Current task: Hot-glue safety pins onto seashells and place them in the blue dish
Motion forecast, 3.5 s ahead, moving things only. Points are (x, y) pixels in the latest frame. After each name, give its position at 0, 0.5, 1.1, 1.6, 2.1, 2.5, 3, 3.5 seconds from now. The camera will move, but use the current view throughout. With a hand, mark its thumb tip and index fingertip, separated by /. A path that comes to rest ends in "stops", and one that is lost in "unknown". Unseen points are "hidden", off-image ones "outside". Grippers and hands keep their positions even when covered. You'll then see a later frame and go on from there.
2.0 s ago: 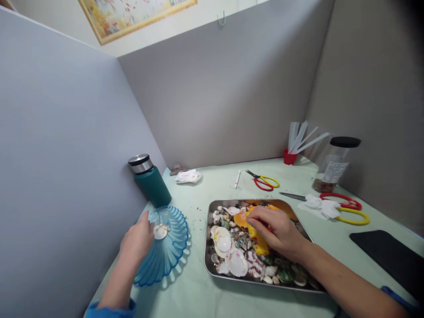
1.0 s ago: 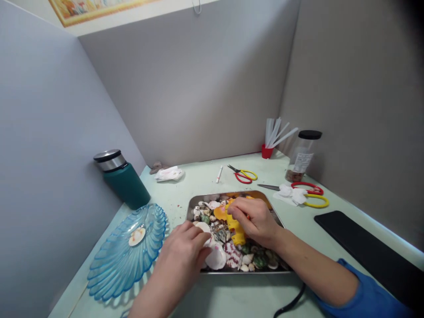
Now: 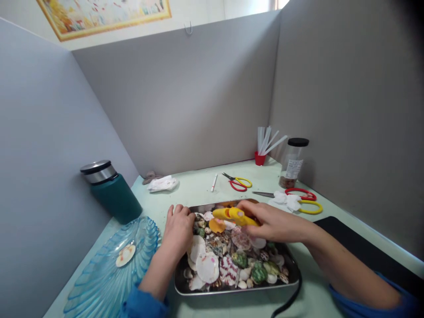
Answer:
yellow hot glue gun: (235, 216) (231, 228) (224, 222) stops
white scallop shell with pink spots: (207, 267) (207, 267) (207, 267) (207, 267) (207, 267) (207, 267) (207, 267) (217, 270)
left hand: (191, 221)/(197, 222) (186, 217)/(192, 220) (205, 236)/(211, 241) (198, 218)/(202, 219) (193, 219)/(194, 222) (198, 220)/(203, 221) (200, 236)/(203, 237) (213, 269)/(211, 267)
right hand: (245, 228)/(241, 221) (245, 236)/(237, 220) (226, 243)/(231, 247) (227, 249)/(233, 252) (227, 245)/(234, 248) (227, 245)/(234, 248) (227, 242)/(234, 244) (227, 242)/(233, 245)

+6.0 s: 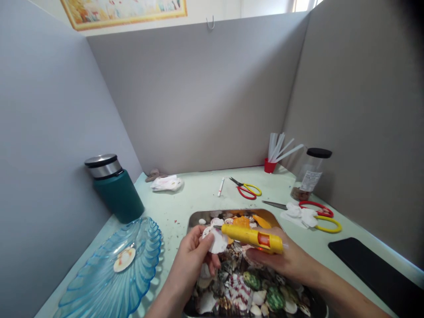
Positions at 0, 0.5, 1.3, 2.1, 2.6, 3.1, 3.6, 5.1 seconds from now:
left hand: (216, 232)/(215, 238) (217, 232)/(216, 237) (207, 226)/(210, 234) (209, 228)/(212, 238) (206, 225)/(209, 234) (205, 224)/(208, 233) (210, 228)/(212, 237) (207, 226)/(209, 236)

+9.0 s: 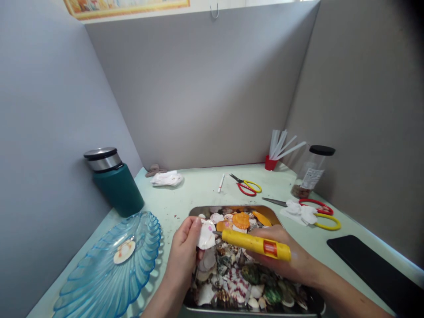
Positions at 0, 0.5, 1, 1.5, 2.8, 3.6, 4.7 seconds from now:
yellow hot glue gun: (255, 243) (255, 239) (251, 239) (250, 245) (291, 246) stops
white scallop shell with pink spots: (206, 235) (209, 240) (202, 225) (201, 225) (217, 235) (217, 241) (220, 247)
left hand: (204, 219)/(207, 230) (207, 221)/(209, 233) (200, 218)/(199, 221) (204, 222)/(201, 217) (225, 233)/(221, 225) (217, 227)/(219, 230) (218, 230)/(224, 231)
right hand: (250, 251)/(255, 258) (248, 247)/(255, 253) (256, 245)/(248, 238) (264, 254)/(256, 237) (234, 225)/(226, 226) (229, 231)/(235, 241) (231, 236)/(240, 246)

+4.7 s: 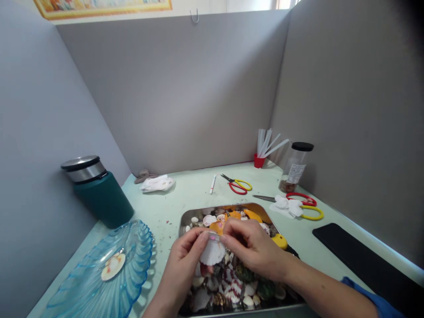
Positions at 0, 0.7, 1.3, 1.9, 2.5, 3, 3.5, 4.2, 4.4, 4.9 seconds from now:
yellow hot glue gun: (279, 241) (279, 241) (279, 241) (244, 243) (247, 210) (243, 237) (243, 239) (243, 241) (241, 245) (242, 246)
white scallop shell with pink spots: (213, 250) (214, 251) (218, 251) (208, 246) (205, 234) (207, 238) stops
metal safety pin: (213, 234) (214, 236) (217, 235) (208, 234) (204, 223) (201, 226) (201, 226) (201, 226) stops
left hand: (209, 233)/(216, 233) (211, 235)/(216, 236) (215, 239)/(217, 236) (208, 231)/(209, 241) (203, 227)/(207, 227) (204, 226)/(205, 234) (206, 227)/(206, 233) (204, 227)/(199, 226) (204, 228)/(201, 227) (202, 228)/(199, 230)
right hand: (222, 237)/(231, 247) (225, 237)/(234, 248) (225, 233)/(234, 245) (264, 251)/(255, 243) (241, 229)/(235, 224) (237, 249)/(238, 248) (237, 248)/(241, 249) (239, 253)/(239, 250) (243, 255)/(236, 246) (244, 255)/(235, 244)

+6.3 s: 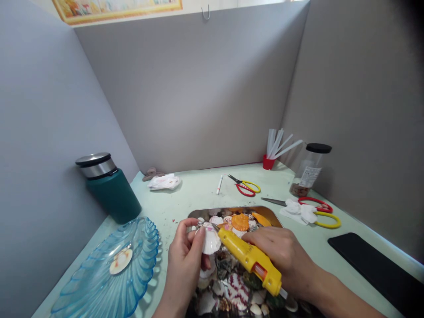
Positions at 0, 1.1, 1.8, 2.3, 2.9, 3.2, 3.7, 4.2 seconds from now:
yellow hot glue gun: (248, 257) (247, 259) (252, 241) (254, 261) stops
white scallop shell with pink spots: (210, 239) (213, 244) (207, 238) (215, 241) (219, 243) (219, 245) (217, 244) (215, 245)
metal safety pin: (206, 227) (206, 228) (205, 227) (211, 228) stops
left hand: (205, 227)/(200, 226) (208, 229)/(205, 230) (201, 225)/(196, 227) (207, 231)/(204, 231) (215, 234)/(212, 230) (216, 234)/(213, 231) (210, 231)/(213, 231) (206, 229)/(212, 232)
right hand: (248, 257)/(244, 247) (247, 258)/(244, 250) (267, 244)/(256, 239) (238, 233)/(238, 229) (229, 230)/(237, 242) (230, 231)/(241, 244) (230, 230)/(242, 242) (226, 233)/(234, 240)

